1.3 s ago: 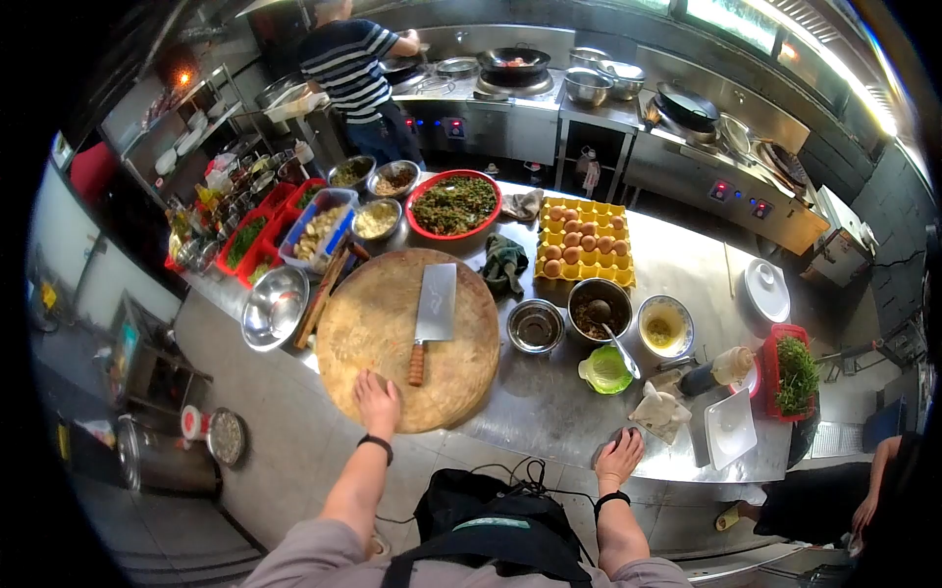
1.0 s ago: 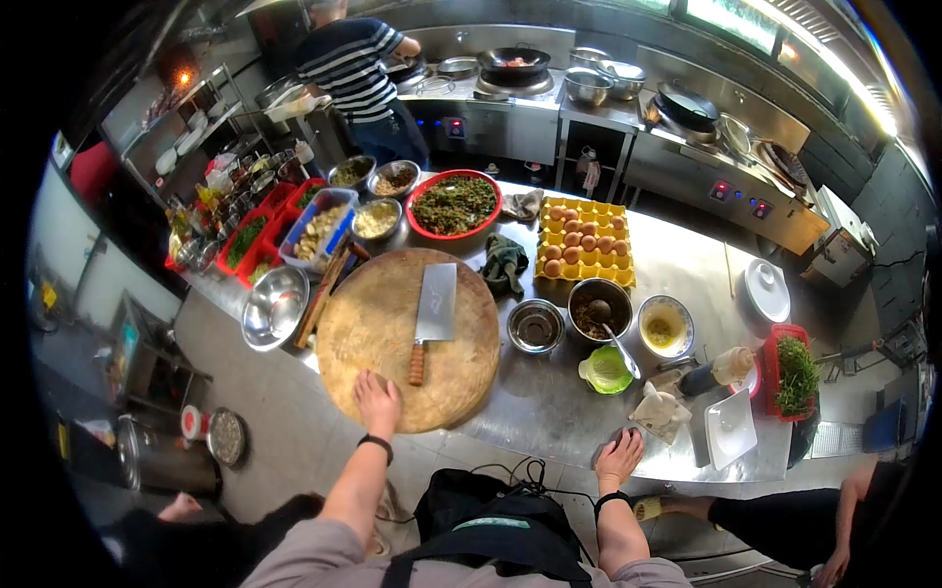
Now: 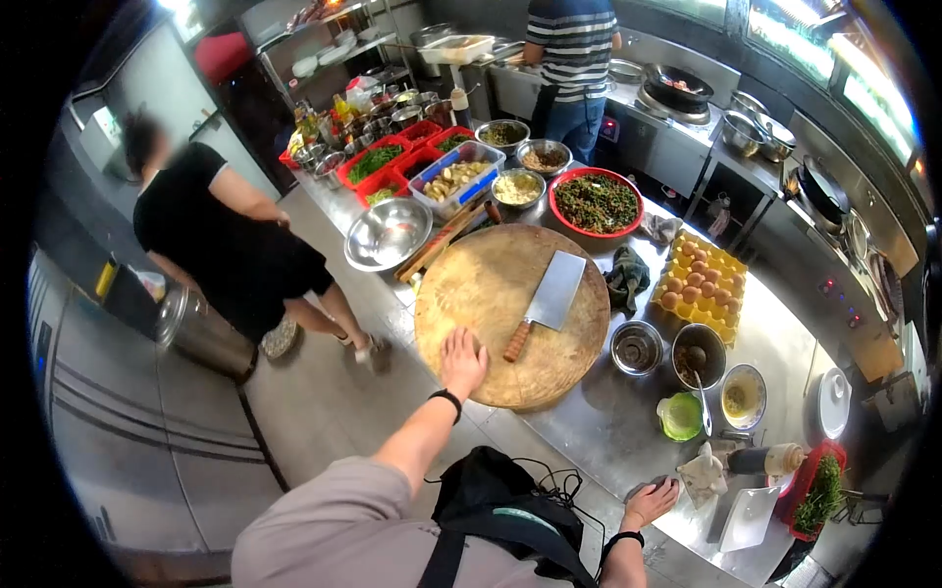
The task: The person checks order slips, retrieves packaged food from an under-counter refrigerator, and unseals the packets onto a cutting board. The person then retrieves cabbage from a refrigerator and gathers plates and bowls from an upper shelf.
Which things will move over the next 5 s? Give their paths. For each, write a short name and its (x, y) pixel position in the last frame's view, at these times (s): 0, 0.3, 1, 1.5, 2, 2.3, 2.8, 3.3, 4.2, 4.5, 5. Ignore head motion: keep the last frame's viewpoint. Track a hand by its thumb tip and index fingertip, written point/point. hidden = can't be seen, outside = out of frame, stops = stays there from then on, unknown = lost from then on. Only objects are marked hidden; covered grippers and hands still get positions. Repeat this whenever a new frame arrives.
left hand: (484, 349)/(469, 333) (483, 348)/(469, 332) (483, 347)/(467, 329) (481, 345)/(464, 330) (481, 346)/(465, 330) (481, 346)/(465, 328) (467, 341)/(454, 323) (446, 343)/(438, 327) unknown
right hand: (657, 487)/(671, 479) (656, 487)/(671, 478) (656, 485)/(671, 477) (657, 484)/(670, 477) (656, 479)/(669, 474) (656, 479)/(669, 476) (646, 481)/(663, 474) (644, 471)/(659, 463) unknown

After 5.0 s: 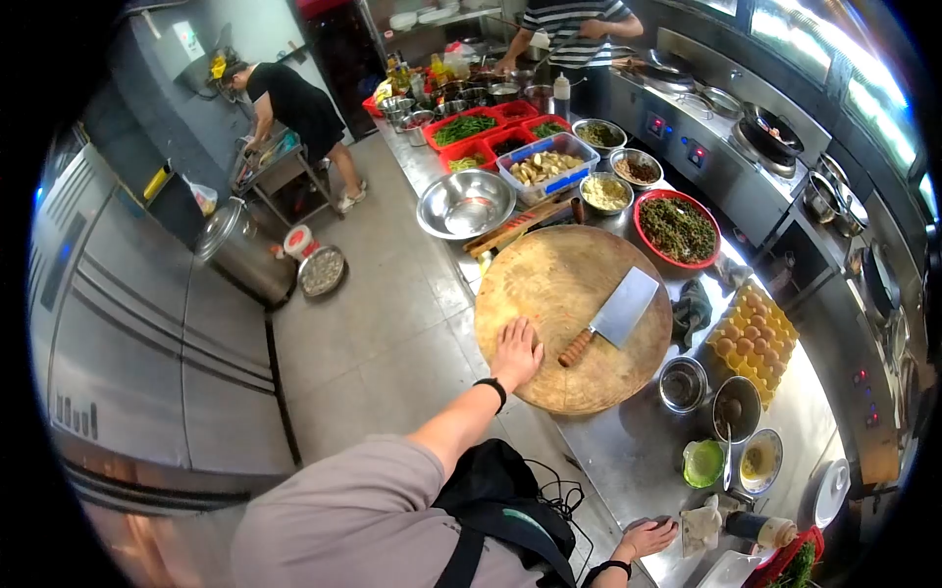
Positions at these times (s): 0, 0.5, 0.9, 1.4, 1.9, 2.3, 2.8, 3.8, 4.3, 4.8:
left hand: (540, 345)/(530, 326) (544, 347)/(534, 328) (543, 349)/(533, 328) (544, 350)/(535, 329) (541, 350)/(531, 327) (541, 347)/(530, 327) (540, 347)/(529, 326) (540, 346)/(529, 326) (531, 347)/(524, 325) (502, 335)/(492, 314)

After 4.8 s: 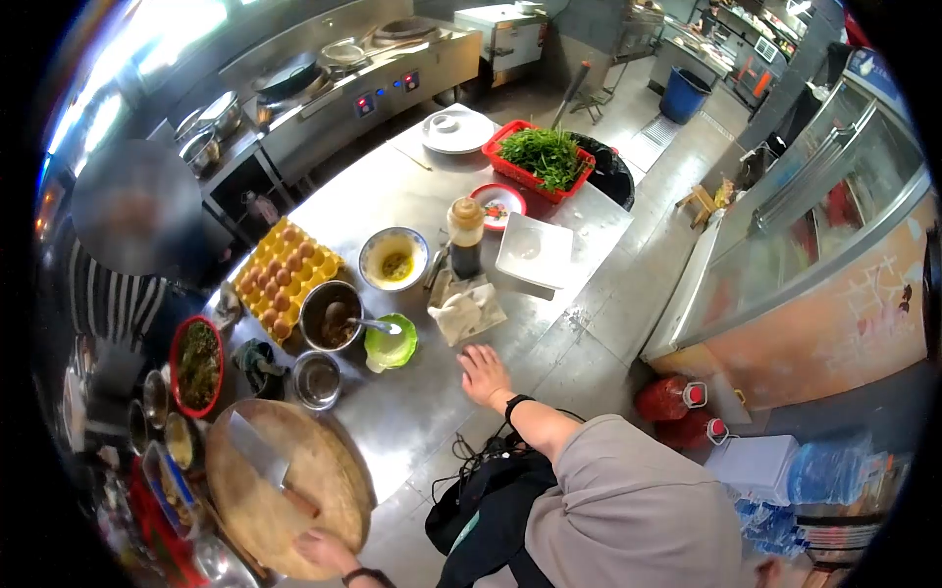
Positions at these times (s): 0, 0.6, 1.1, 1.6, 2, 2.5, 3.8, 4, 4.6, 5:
left hand: (310, 531)/(295, 538) (310, 530)/(296, 537) (310, 532)/(301, 538) (311, 534)/(302, 538) (317, 540)/(301, 540) (318, 541)/(301, 540) (319, 540)/(304, 537) (317, 539)/(302, 537) (362, 532)/(341, 530) (596, 521)/(587, 510)
right hand: (467, 375)/(463, 356) (468, 375)/(464, 355) (470, 374)/(467, 356) (479, 387)/(475, 377) (560, 468)/(560, 466) (554, 481)/(551, 475) (558, 480)/(557, 476) (572, 487)/(571, 483) (656, 495)/(653, 493) (711, 473)/(710, 473)

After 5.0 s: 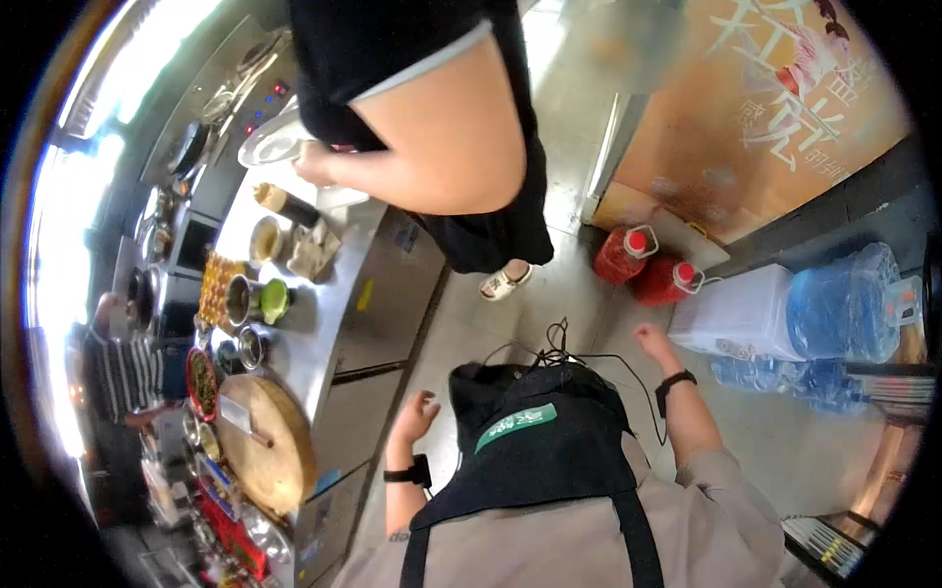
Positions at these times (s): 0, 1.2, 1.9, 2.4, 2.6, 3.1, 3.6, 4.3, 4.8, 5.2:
left hand: (435, 406)/(429, 396) (536, 289)/(536, 298) (544, 218)/(543, 226) (499, 54)/(495, 60) (491, 25)/(487, 31) outside outside outside outside outside
right hand: (635, 333)/(635, 333) (548, 170)/(552, 173) (535, 98)/(539, 100) (533, 40)/(532, 42) (546, 19)/(543, 22) outside outside outside outside outside

